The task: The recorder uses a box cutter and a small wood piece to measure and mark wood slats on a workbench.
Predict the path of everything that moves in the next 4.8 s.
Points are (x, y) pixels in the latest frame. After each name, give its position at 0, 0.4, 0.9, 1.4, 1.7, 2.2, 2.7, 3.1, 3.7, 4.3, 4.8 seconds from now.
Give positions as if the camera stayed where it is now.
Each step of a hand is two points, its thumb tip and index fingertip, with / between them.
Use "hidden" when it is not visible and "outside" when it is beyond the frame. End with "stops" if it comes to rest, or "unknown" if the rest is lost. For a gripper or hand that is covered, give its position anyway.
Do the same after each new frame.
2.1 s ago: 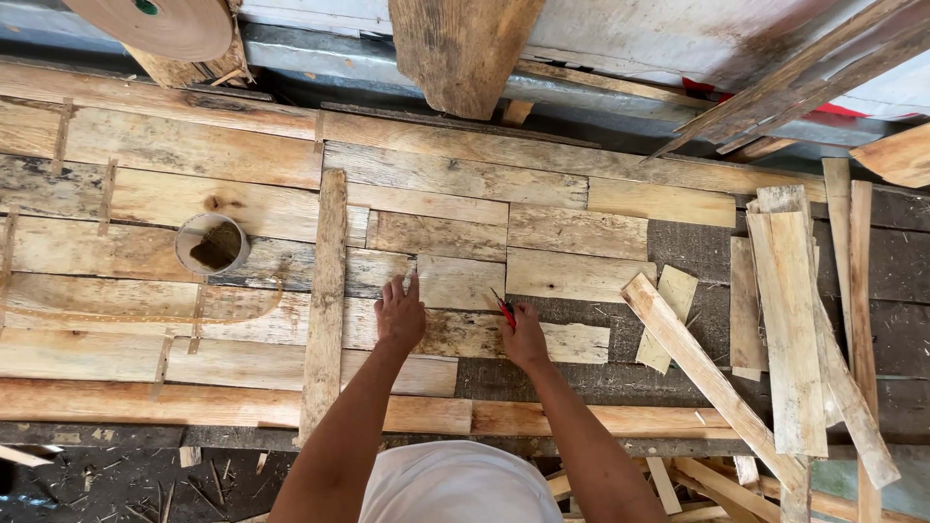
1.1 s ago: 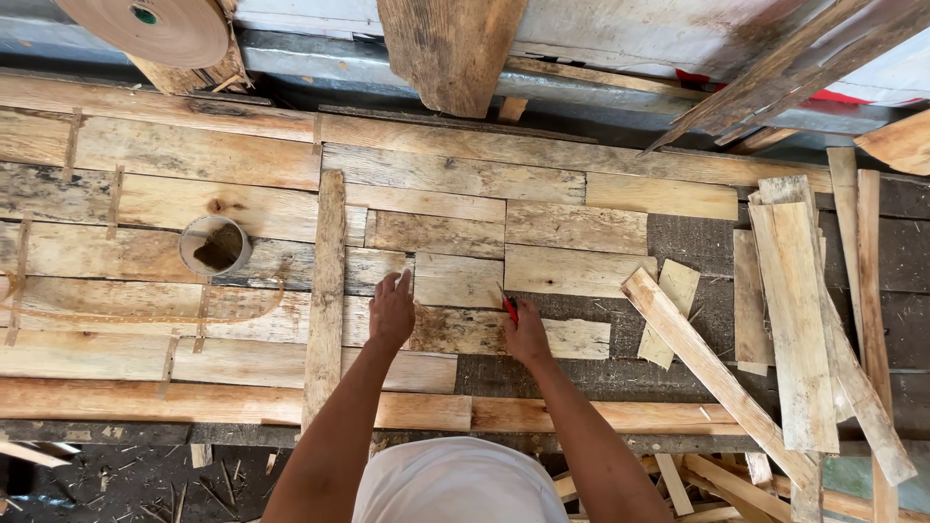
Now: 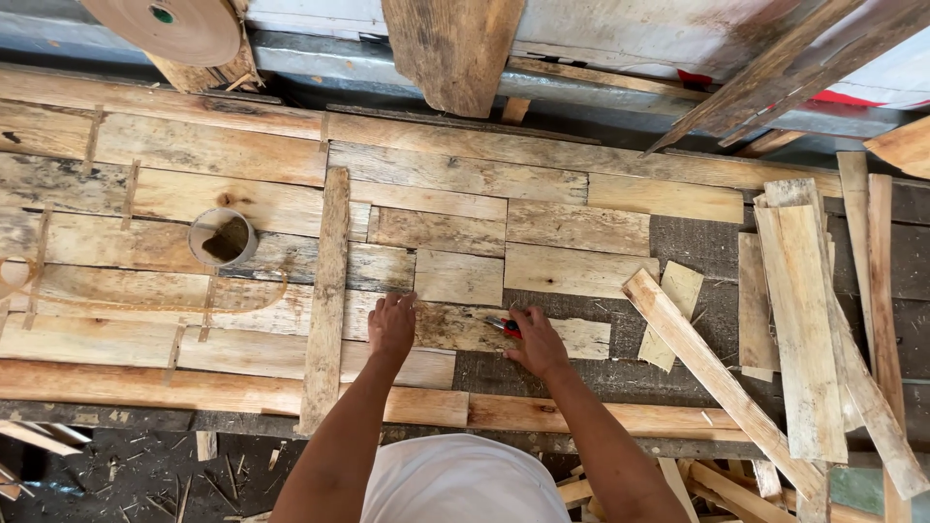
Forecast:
red box cutter: (506, 327) (506, 326) (506, 324) (506, 323) (507, 323) (506, 324) (533, 324) (565, 336) (531, 341) stops
left hand: (413, 309)/(413, 295) (411, 304)/(409, 304) (412, 304)/(409, 302) (396, 313)/(394, 314) (399, 323)/(397, 319) (410, 332)/(405, 321) (420, 331)/(412, 320) (474, 356)/(476, 338) (488, 365)/(494, 332) (490, 360)/(492, 329) (493, 356)/(491, 325)
right hand: (504, 357)/(512, 310) (503, 356)/(511, 310) (503, 355)/(511, 309) (506, 353)/(513, 307) (507, 354)/(513, 308) (505, 354)/(511, 308) (523, 332)/(532, 314) (553, 343)/(563, 332) (529, 354)/(537, 337) (529, 360)/(535, 329) (533, 362)/(535, 328)

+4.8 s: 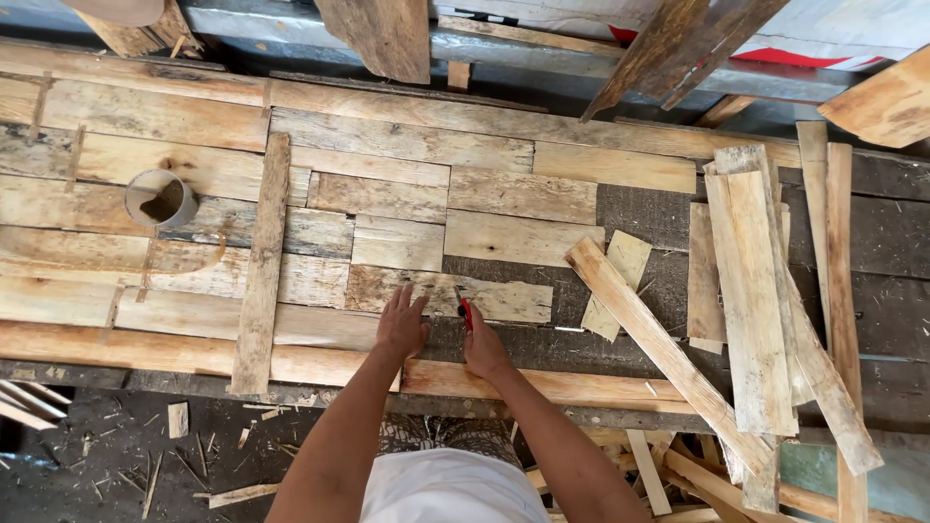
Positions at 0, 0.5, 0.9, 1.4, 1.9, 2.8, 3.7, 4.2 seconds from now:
left hand: (427, 326)/(426, 295) (428, 326)/(427, 296) (427, 327)/(427, 296) (424, 324)/(427, 293) (430, 333)/(431, 291) (432, 334)/(444, 295) stops
right hand: (467, 332)/(471, 299) (468, 334)/(476, 301) (472, 332)/(486, 297) (478, 331)/(490, 299) (459, 327)/(472, 287) (454, 330)/(469, 287) (451, 343)/(468, 300) (450, 351)/(469, 311)

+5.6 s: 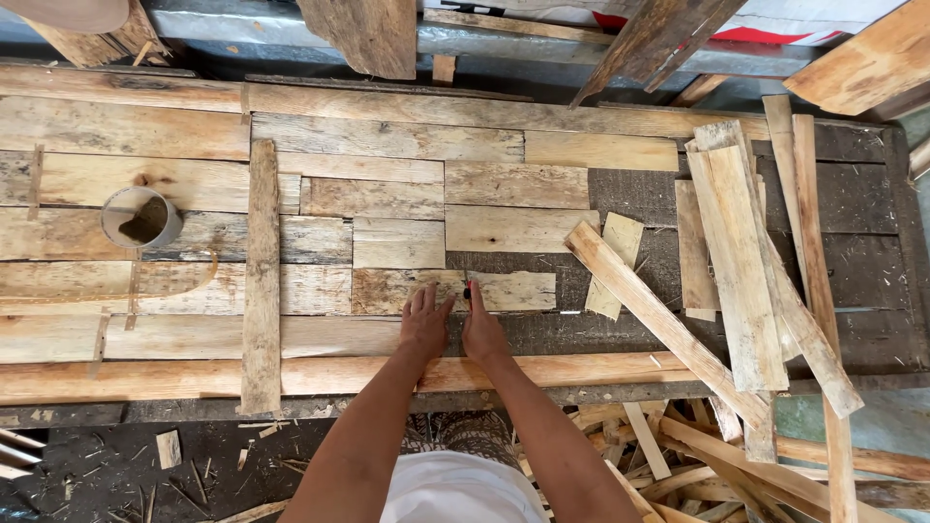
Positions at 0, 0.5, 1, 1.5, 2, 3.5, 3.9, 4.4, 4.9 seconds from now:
right hand: (468, 315)/(479, 279) (467, 314)/(479, 277) (466, 315)/(477, 279) (466, 328)/(476, 287) (465, 337)/(477, 298) (470, 317)/(482, 282) (467, 312)/(477, 277) (466, 314)/(477, 277) (468, 325)/(478, 286)

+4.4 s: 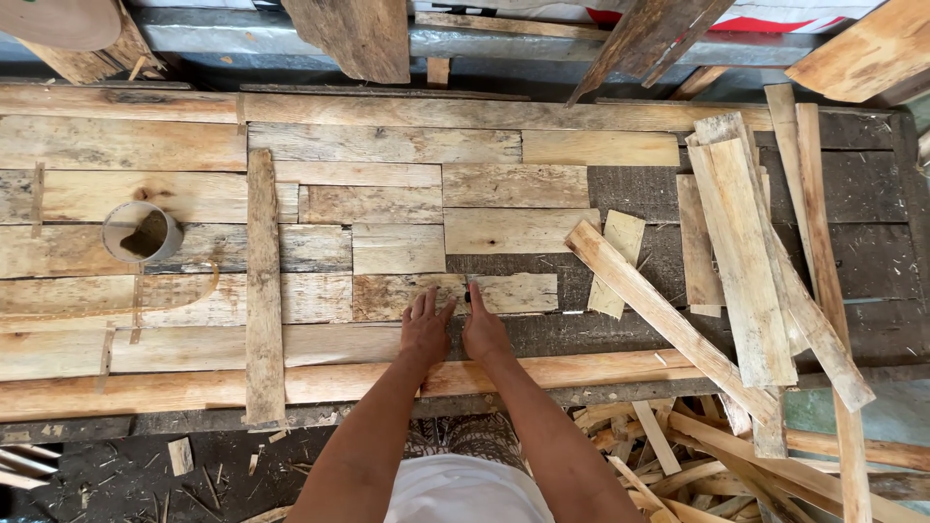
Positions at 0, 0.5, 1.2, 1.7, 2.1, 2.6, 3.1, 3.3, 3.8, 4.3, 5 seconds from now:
red box cutter: (469, 296) (471, 304) (477, 336) (472, 299) (472, 302) (470, 308) (472, 329) (502, 328) (555, 276) (570, 263) (596, 289)
short pale wood offcut with a ragged edge: hidden hidden hidden hidden hidden hidden hidden hidden (512, 292) (516, 291) (528, 301)
right hand: (467, 318)/(477, 280) (469, 329)/(478, 290) (477, 361)/(486, 326) (471, 319)/(480, 285) (470, 324)/(480, 288) (468, 336)/(477, 297) (470, 360)/(481, 319) (493, 339)/(501, 325) (543, 289)/(553, 294) (554, 275)/(563, 279) (579, 297)/(588, 301)

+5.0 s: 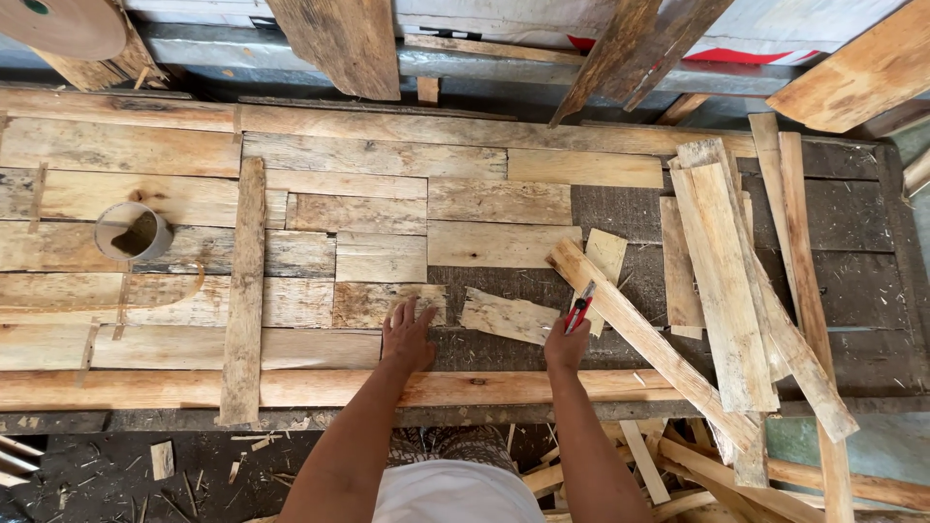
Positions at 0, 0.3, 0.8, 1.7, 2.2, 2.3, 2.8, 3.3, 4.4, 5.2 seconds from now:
red box cutter: (578, 308) (508, 300) (455, 315) (451, 315) (464, 328) (459, 316) (454, 313) (460, 355) (504, 303) (562, 280)
short pale wood offcut with a ragged edge: (510, 317) (507, 321) (507, 321) (507, 321) (507, 321) (507, 321) (507, 321) (507, 321) (492, 318) (529, 292)
left hand: (432, 346)/(432, 306) (432, 340)/(429, 294) (427, 331)/(430, 292) (426, 331)/(431, 290) (423, 332)/(430, 290) (424, 332)/(430, 290) (427, 330)/(432, 290) (424, 330)/(432, 289) (428, 331)/(418, 287) (406, 303)/(403, 290)
right hand: (561, 315)/(571, 320) (502, 313)/(507, 306) (451, 334)/(462, 317) (446, 340)/(461, 322) (460, 350)/(469, 338) (455, 338)/(463, 330) (451, 334)/(464, 318) (459, 373)/(469, 368) (503, 330)/(516, 313) (540, 296)/(545, 297)

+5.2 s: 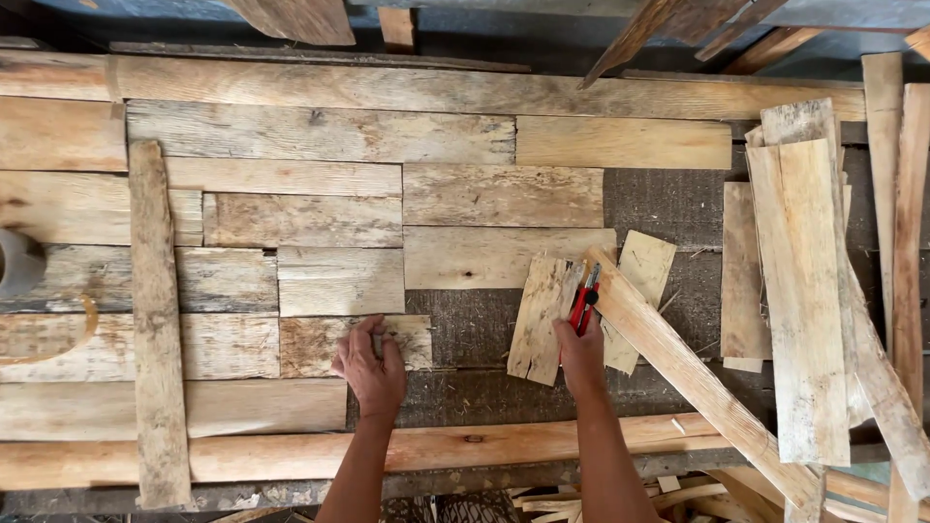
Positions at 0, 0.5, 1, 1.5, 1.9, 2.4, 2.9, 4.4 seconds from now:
red box cutter: (586, 299) (593, 304) (559, 339) (458, 442) (449, 348) (442, 344) (453, 348) (445, 392)
short pale wood offcut with a ragged edge: (543, 320) (548, 323) (519, 364) (443, 499) hidden hidden hidden hidden
left hand: (386, 335)/(382, 319) (382, 335)/(383, 322) (378, 360)/(382, 341) (331, 416)/(331, 399) (342, 397)/(331, 366) (346, 394)/(336, 359) (341, 398)/(333, 365) (337, 431)/(340, 413)
right hand: (557, 319)/(562, 319) (563, 322)/(572, 322) (536, 363)/(538, 357) (467, 476)/(465, 459) (441, 379)/(442, 359) (432, 374)/(438, 362) (442, 375)/(443, 361) (437, 422)/(462, 388)

